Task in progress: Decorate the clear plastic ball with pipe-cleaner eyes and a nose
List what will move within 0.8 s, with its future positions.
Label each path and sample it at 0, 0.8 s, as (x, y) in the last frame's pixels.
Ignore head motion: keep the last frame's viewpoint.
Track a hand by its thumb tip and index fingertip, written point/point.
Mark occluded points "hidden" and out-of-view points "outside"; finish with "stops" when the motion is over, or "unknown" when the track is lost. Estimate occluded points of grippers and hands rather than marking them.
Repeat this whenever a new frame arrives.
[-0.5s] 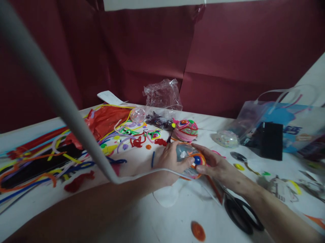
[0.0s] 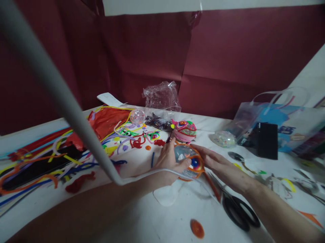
right hand: (199, 157)/(188, 146) (194, 162)/(187, 146)

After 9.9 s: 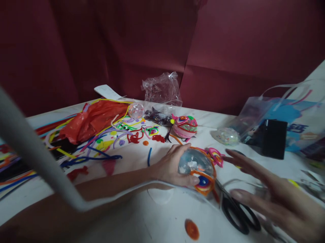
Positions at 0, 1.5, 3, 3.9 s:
orange and blue pipe-cleaner eye: (203, 182) (200, 187) (201, 185) (205, 171)
left hand: (201, 185)/(190, 145) (204, 182)/(191, 142) (202, 186)/(191, 140) (195, 155)/(184, 141)
right hand: (227, 179)/(221, 150) (205, 174)/(203, 148) (204, 171)/(203, 144) (203, 161)/(201, 143)

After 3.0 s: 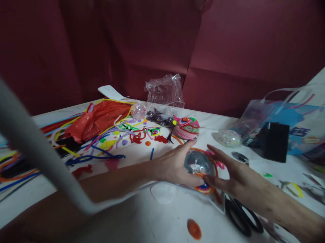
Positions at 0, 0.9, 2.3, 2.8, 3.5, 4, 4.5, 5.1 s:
clear plastic ball with orange rim: (200, 168) (193, 166) (187, 160) (186, 159) (188, 160) (188, 160) stops
orange and blue pipe-cleaner eye: (204, 186) (208, 172) (196, 157) (195, 157) (194, 159) (195, 160) (197, 162) (199, 161)
left hand: (206, 186)/(194, 141) (198, 155)/(187, 141) (196, 153)/(184, 135) (197, 154)/(183, 131) (199, 158)/(181, 131) (198, 161)/(177, 131) (187, 124)/(185, 133) (183, 141)/(179, 132)
right hand: (206, 172)/(206, 145) (206, 161)/(203, 144) (199, 160)/(194, 138) (198, 163)/(195, 139) (195, 159)/(194, 142) (192, 162)/(194, 142) (196, 162)/(194, 144) (199, 163)/(192, 145)

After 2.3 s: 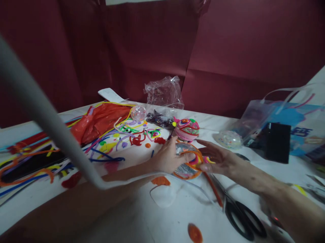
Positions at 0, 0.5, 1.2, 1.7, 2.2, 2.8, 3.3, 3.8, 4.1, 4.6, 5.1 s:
orange and blue pipe-cleaner eye: (196, 159) (195, 160) (194, 161) (194, 162) (196, 164) (199, 163) (198, 163) (198, 164) stops
orange and blue pipe-cleaner eye: hidden hidden hidden hidden hidden hidden hidden hidden (159, 159) (175, 152) (177, 154)
left hand: (196, 155)/(184, 137) (196, 156)/(182, 133) (198, 160)/(181, 133) (198, 163)/(177, 133) (185, 126)/(184, 135) (182, 143)/(178, 134) (163, 164)/(168, 166) (164, 188)/(169, 190) (158, 151)/(163, 156) (175, 147)/(180, 146) (176, 149)/(182, 146)
right hand: (198, 163)/(193, 140) (197, 165)/(195, 141) (195, 161)/(194, 144) (192, 165)/(193, 144) (195, 165)/(194, 146) (199, 165)/(191, 147) (198, 165)/(190, 146) (198, 166)/(192, 147) (200, 165)/(194, 148) (202, 162)/(195, 148) (190, 161)/(192, 143)

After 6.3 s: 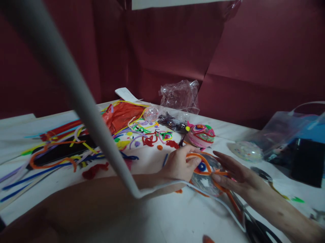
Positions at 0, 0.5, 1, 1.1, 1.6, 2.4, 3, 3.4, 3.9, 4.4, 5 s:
orange and blue pipe-cleaner eye: (222, 179) (225, 182) (227, 185) (227, 185) (228, 187) (230, 189) (230, 189) (230, 189) (228, 185) stops
orange and blue pipe-cleaner eye: (201, 166) (203, 168) (205, 170) (206, 170) (207, 171) (208, 172) (208, 172) (208, 172) (207, 168) stops
left hand: (198, 159)/(200, 153) (201, 162)/(202, 154) (205, 165)/(206, 156) (205, 166)/(206, 155) (207, 165)/(206, 153) (201, 164)/(202, 152) (203, 166)/(202, 153) (204, 169)/(203, 153) (212, 188)/(214, 156) (215, 179)/(213, 154) (217, 183)/(209, 147)
right hand: (213, 171)/(212, 152) (217, 162)/(209, 151) (208, 165)/(205, 154) (209, 166)/(205, 153) (209, 167)/(207, 155) (213, 169)/(209, 156) (212, 170)/(206, 155) (212, 170)/(206, 156) (211, 165)/(205, 156) (210, 165)/(203, 155) (210, 165)/(202, 153)

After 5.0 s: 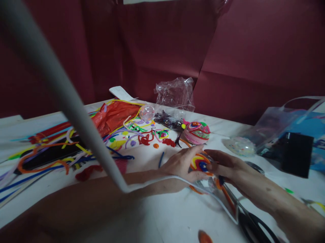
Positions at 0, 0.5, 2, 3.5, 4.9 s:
clear plastic ball with orange rim: (205, 175) (204, 174) (199, 169) (198, 168) (195, 166)
orange and blue pipe-cleaner eye: (221, 181) (219, 179) (209, 169) (207, 166) hidden
orange and blue pipe-cleaner eye: (202, 165) (201, 164) (191, 156) (189, 155) (188, 154)
left hand: (211, 179)/(204, 145) (216, 188)/(200, 146) (201, 165)/(188, 141) (200, 162)/(188, 140) (208, 169)/(188, 139)
right hand: (204, 162)/(197, 150) (204, 162)/(198, 152) (200, 159)/(195, 148) (202, 166)/(197, 167) (203, 165)/(195, 165)

